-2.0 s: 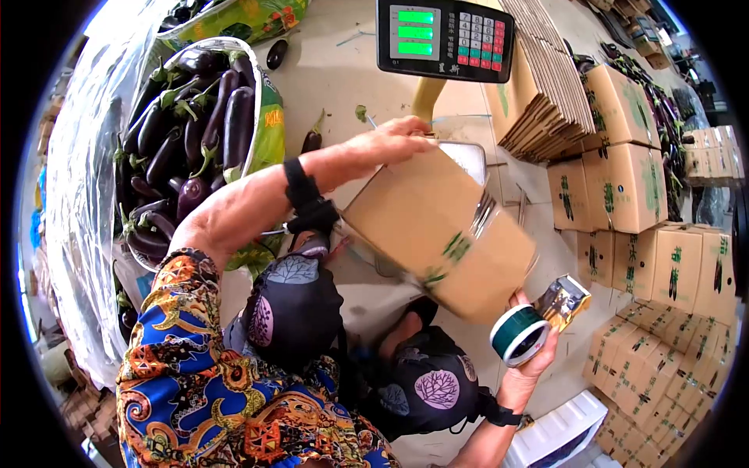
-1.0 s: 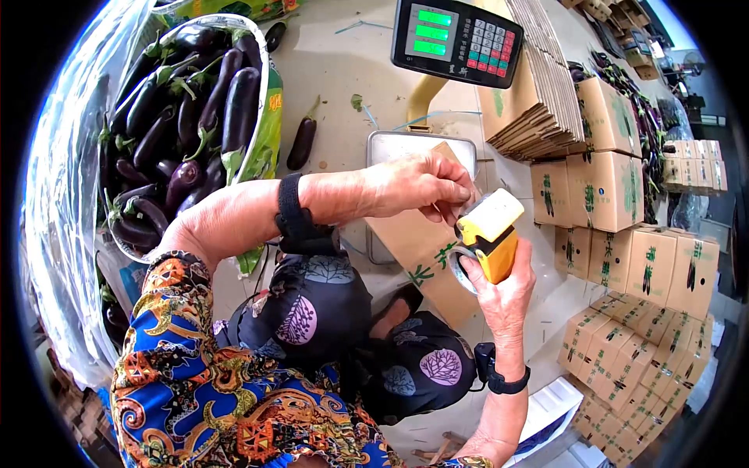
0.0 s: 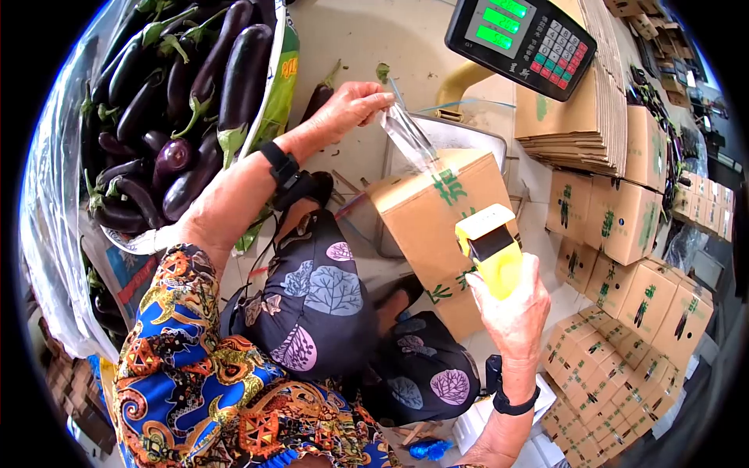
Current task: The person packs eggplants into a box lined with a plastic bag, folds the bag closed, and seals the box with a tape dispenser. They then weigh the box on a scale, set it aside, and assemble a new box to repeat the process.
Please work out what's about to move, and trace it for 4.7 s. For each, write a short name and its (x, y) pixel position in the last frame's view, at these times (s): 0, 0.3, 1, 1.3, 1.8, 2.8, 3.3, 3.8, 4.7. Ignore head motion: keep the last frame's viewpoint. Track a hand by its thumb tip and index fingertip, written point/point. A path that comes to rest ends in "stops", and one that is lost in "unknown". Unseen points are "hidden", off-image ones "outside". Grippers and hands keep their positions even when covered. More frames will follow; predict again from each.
filled cardboard box with green-printed tape: (442, 232) (442, 232) (448, 231) (449, 236) (457, 249) (452, 245) (453, 244) (462, 253) (445, 239)
yellow tape dispenser: (491, 249) (488, 249) (495, 265) (491, 261) (501, 301) (458, 294) (457, 285) (472, 289) (459, 312)
left hand: (394, 96)/(385, 112) (402, 135)/(396, 142) (430, 152)/(424, 153) (478, 154)/(478, 148) (486, 191)/(495, 167) (463, 164)/(475, 156) (467, 166)/(478, 155) (491, 175)/(493, 143) (496, 182)/(498, 151)
right hand: (472, 279)/(516, 264) (465, 275)/(507, 258) (468, 277)/(508, 253) (472, 281)/(511, 259) (494, 333)/(528, 319) (455, 314)/(476, 311) (462, 308)/(475, 303) (468, 306)/(486, 305) (509, 274)/(493, 252)

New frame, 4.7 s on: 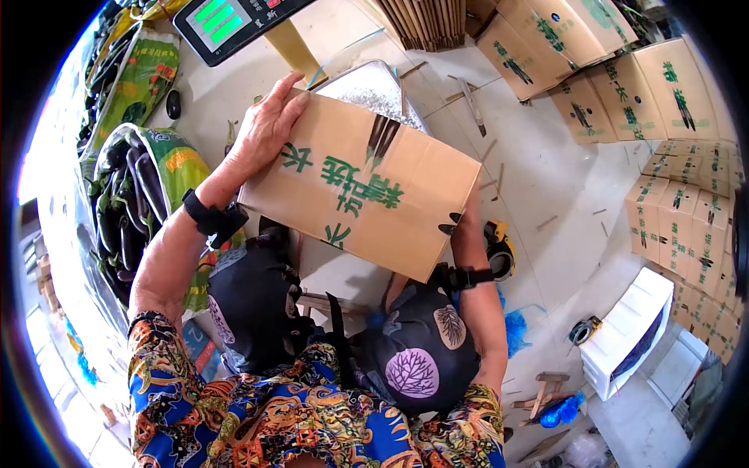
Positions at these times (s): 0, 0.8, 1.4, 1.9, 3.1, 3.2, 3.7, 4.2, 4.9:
filled cardboard box with green-printed tape: (360, 184) (364, 188) (370, 183) (503, 78) outside outside outside outside outside
left hand: (303, 99)/(299, 77) (272, 124)/(300, 126) (280, 123)/(308, 126) (405, 23)/(442, 40) (587, 24)/outside (600, 36)/outside (579, 32)/outside (583, 62)/(602, 43) outside
right hand: (478, 170)/(447, 161) (453, 220)/(438, 218) (469, 229)/(457, 225) (613, 177)/(599, 158) (476, 202)/(471, 196) (464, 218)/(461, 214) (439, 244)/(438, 243) (441, 244)/(440, 243) outside

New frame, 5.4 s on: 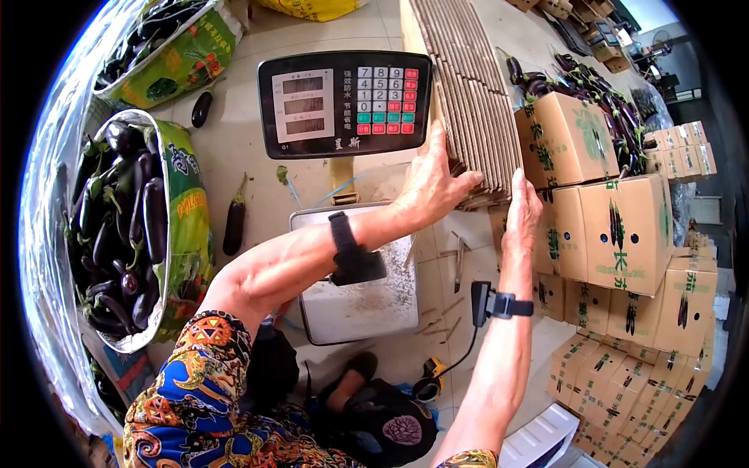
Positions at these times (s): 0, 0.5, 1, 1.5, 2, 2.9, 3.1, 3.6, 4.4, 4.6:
foldable cardboard box marked 5+: hidden hidden hidden hidden hidden hidden hidden hidden (493, 261) (483, 291)
stack of flattened cardboard boxes: (468, 103) (476, 130) (469, 142) (474, 145) (465, 150) (454, 151) (450, 145) (445, 162) (467, 138) (467, 138)
left hand: (475, 174)/(441, 121) (416, 195)/(417, 168) (315, 263)/(308, 250) (293, 256)/(297, 238) (238, 338)/(236, 333) (265, 379)/(264, 376) (228, 376)/(221, 372) (161, 331)/(159, 325) (183, 378)/(182, 375) (154, 359)/(148, 346)
right hand: (523, 170)/(514, 172) (525, 187)/(512, 186) (521, 183)/(513, 183) (530, 191)/(516, 190) (540, 189)/(530, 192) (545, 187)/(529, 187) (537, 180)/(527, 182) (533, 185)/(520, 184) (533, 284)/(527, 289) (504, 313)/(525, 288)

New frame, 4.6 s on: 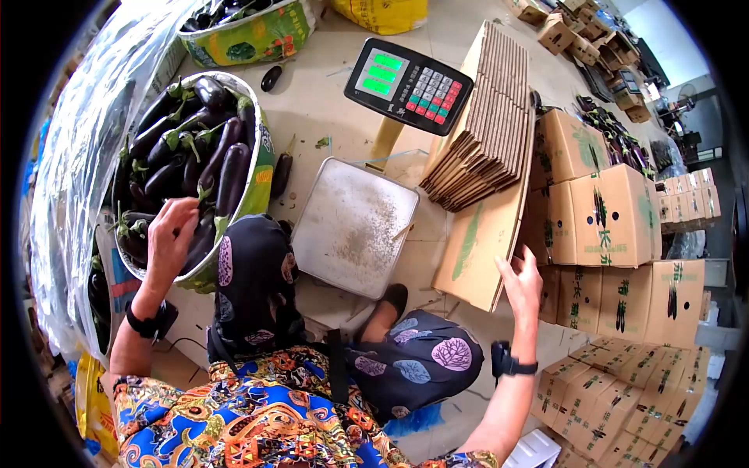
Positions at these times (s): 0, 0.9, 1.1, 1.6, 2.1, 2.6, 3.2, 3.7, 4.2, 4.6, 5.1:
foldable cardboard box marked 5+: (486, 240) (541, 270) (385, 264) (339, 233) (344, 201) (338, 199) (346, 192) (338, 203) (336, 206) (359, 210) (367, 211)
left hand: (193, 217)/(195, 202) (280, 206)/(302, 169) (269, 107)/(293, 76) (353, 88)/(341, 68) (267, 114)/(298, 93) (311, 201)/(330, 164) (298, 132)/(296, 116) (273, 119)/(294, 123) (326, 134)/(343, 121) (324, 120)/(334, 114) (326, 118)/(331, 112)
right hand: (502, 256)/(521, 247) (491, 465)/(504, 445) (410, 371)/(418, 352) (378, 257)/(362, 246) (457, 208)/(456, 227) (348, 186)/(352, 142) (371, 177)/(367, 151) (354, 258)/(382, 201) (339, 252)/(360, 192) (489, 249)/(500, 233) (420, 367)/(431, 359)

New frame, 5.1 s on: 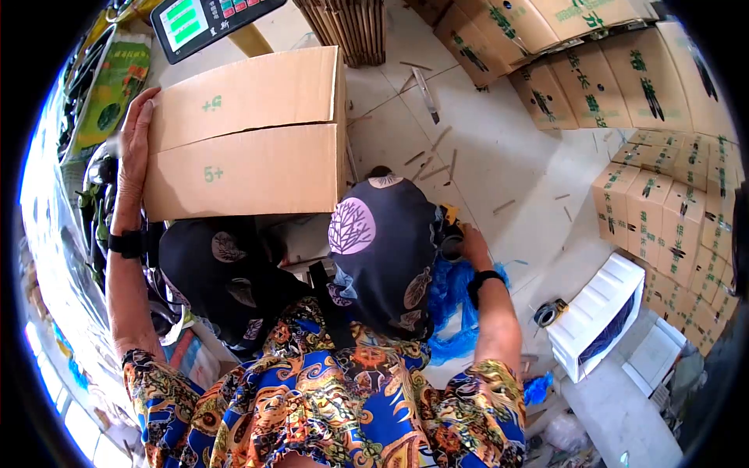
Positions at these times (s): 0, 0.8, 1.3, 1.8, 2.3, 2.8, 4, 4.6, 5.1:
yellow tape dispenser: (449, 232) (548, 138) (342, 9) (179, 96) (183, 114) (172, 128) (285, 62) (220, 83) (256, 55)
foldable cardboard box marked 5+: (246, 135) (233, 141) (215, 157) (205, 171) (167, 200) (167, 200) (203, 149) (142, 197) (142, 197)
left hand: (148, 103)/(157, 91) (154, 105)/(163, 91) (155, 105)/(163, 90) (153, 107)/(159, 92) (126, 118)/(125, 105) (110, 154)/(134, 164) (134, 135)/(132, 116) (104, 163)/(115, 126) (130, 123)/(164, 117)
right hand: (457, 240)/(464, 225) (564, 167)/(545, 132) (324, 39)/outside (176, 133)/(181, 66) (199, 150)/(176, 90) (188, 159)/(166, 102) (285, 90)/(292, 34) (223, 142)/(231, 55) (246, 119)/(275, 28)

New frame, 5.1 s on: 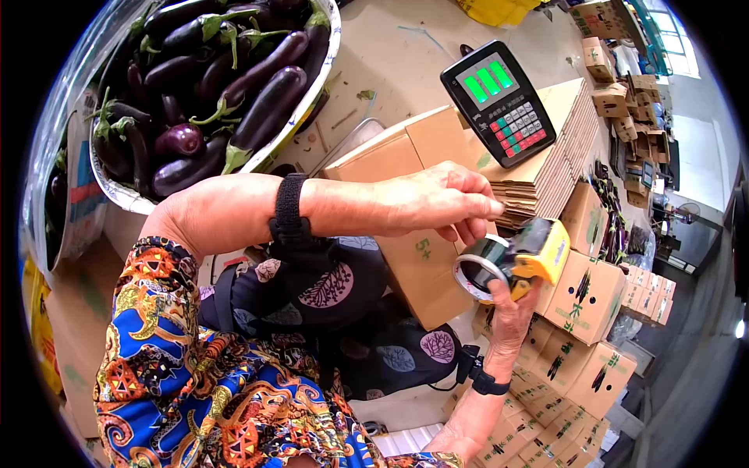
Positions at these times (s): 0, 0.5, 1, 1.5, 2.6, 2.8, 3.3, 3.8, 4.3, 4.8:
yellow tape dispenser: (515, 260) (544, 271) (553, 272) (530, 260) (491, 231) (479, 241) (486, 251) (509, 276) (500, 270) (479, 251)
left hand: (497, 208)/(487, 223) (512, 288)/(517, 238) (512, 286)/(532, 237) (503, 243)/(514, 224) (472, 124)/(467, 123) (412, 60)/(406, 66) (396, 50)/(404, 55) (472, 106)/(463, 122) (419, 40)/(423, 45) (383, 77)/(381, 84)
right hand: (489, 281)/(523, 250) (521, 293)/(542, 260) (498, 288)/(540, 266) (486, 273)/(531, 249) (458, 255)/(511, 228) (453, 274)/(505, 241) (466, 273)/(506, 243) (486, 293)/(520, 268) (472, 288)/(512, 263) (458, 274)/(503, 245)

